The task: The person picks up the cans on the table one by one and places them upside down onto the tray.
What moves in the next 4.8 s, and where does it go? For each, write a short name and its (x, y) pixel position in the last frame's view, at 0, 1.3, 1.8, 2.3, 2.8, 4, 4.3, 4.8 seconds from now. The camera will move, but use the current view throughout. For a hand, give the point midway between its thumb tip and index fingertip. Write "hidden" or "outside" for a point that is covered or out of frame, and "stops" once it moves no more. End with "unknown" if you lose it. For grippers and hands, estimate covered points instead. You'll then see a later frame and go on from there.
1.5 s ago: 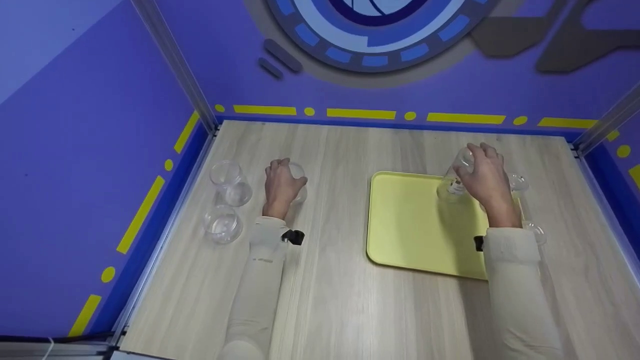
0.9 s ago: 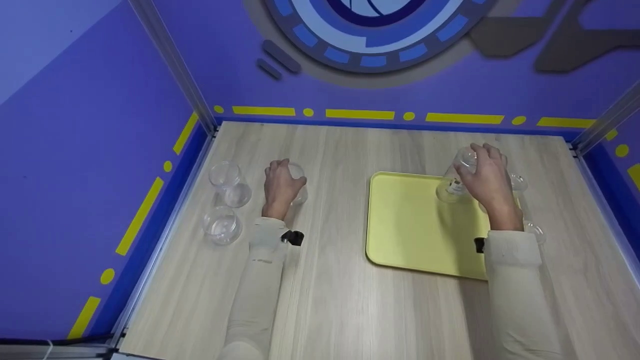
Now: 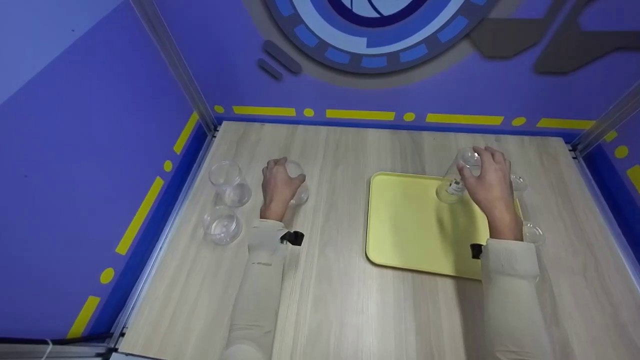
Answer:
large clear plastic jar: (295, 184) (295, 188) (299, 189) (306, 188) (312, 187) (328, 189) (333, 190) (338, 191)
left hand: (298, 170) (292, 173) (291, 177) (293, 179) (295, 180) (308, 182) (313, 183) (318, 184)
right hand: (470, 159) (473, 173) (474, 178) (473, 180) (466, 183) (449, 187) (447, 188) (441, 187)

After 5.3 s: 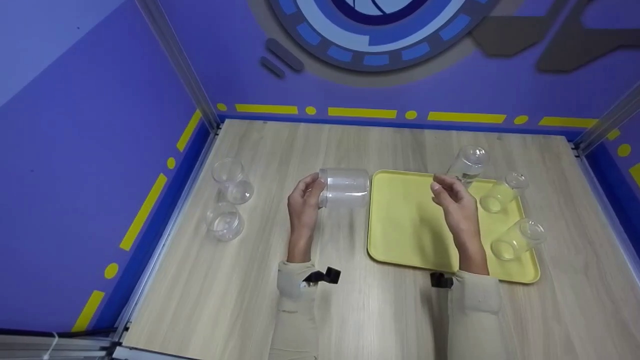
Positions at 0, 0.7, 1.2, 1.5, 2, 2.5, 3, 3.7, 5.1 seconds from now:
large clear plastic jar: (345, 188) (351, 189) (357, 191) (361, 191) (368, 193) (371, 194) (374, 196) stops
left hand: (323, 180) (331, 181) (337, 182) (341, 182) (347, 183) (350, 185) (352, 185) (355, 185) (358, 187)
right hand: (437, 184) (427, 185) (425, 185) (423, 186) (417, 186) (413, 188) (407, 188) stops

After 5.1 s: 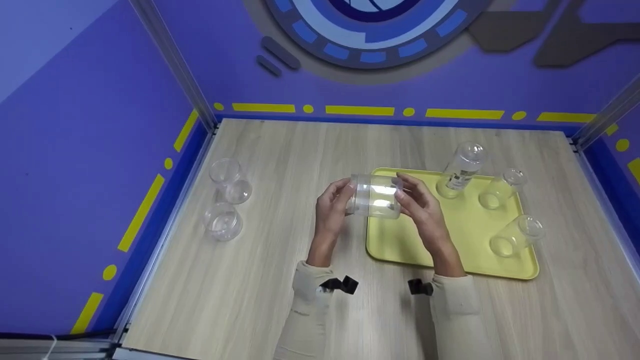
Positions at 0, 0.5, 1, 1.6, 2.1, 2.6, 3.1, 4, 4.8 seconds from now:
large clear plastic jar: (376, 196) (375, 197) (377, 198) (386, 196) (393, 194) (400, 195) (407, 196) (417, 197) (428, 198)
left hand: (355, 185) (355, 186) (355, 187) (347, 187) (336, 185) (322, 183) (307, 185) (289, 186) (275, 187)
right hand: (401, 189) (401, 188) (402, 189) (413, 187) (421, 186) (428, 187) (434, 186) (444, 187) (453, 188)

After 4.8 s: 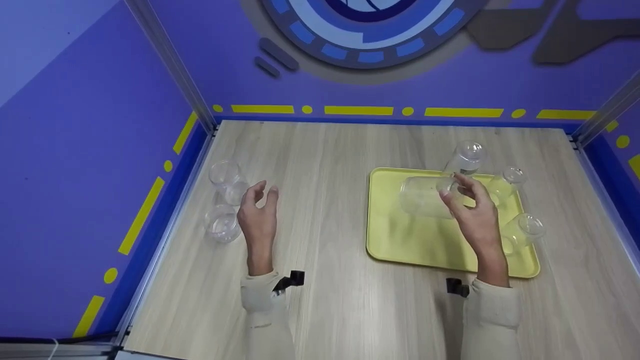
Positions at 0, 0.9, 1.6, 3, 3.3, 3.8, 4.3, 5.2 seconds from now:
large clear plastic jar: (428, 197) (439, 198) (448, 203) (461, 214) (463, 219) (464, 221) stops
left hand: (274, 189) (257, 188) (247, 191) (230, 197) (230, 200) (228, 202) (230, 205) (232, 209)
right hand: (452, 187) (460, 187) (467, 192) (469, 203) (470, 206) (468, 208) (468, 210) (462, 211)

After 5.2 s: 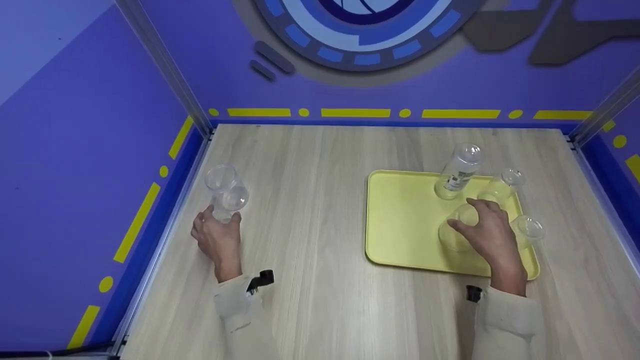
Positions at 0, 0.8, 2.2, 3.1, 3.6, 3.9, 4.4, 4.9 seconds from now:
right hand: (461, 214) (460, 211) (464, 204) stops

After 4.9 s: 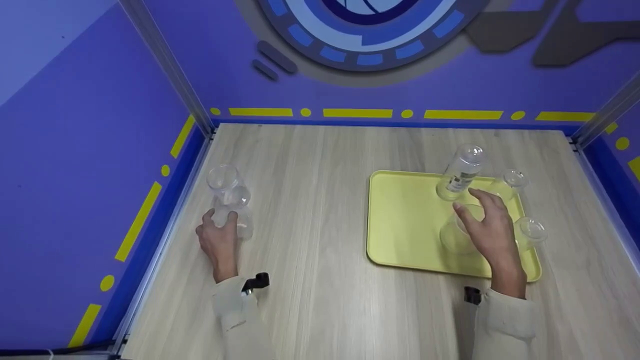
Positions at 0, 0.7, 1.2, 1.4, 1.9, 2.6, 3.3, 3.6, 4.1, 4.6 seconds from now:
short clear plastic jar: (234, 221) (239, 217) (242, 213) (243, 211) (248, 210) (256, 210) (266, 209) (270, 208) (283, 206) (293, 204)
left hand: (227, 216) (231, 214) (234, 209) (235, 209) (239, 208) (246, 208) (255, 205) (258, 204) (272, 202) (281, 200)
right hand: (466, 201) (469, 198) (466, 196) (465, 195) (463, 195) (457, 194) (452, 193) (449, 193) (447, 193) (444, 193)

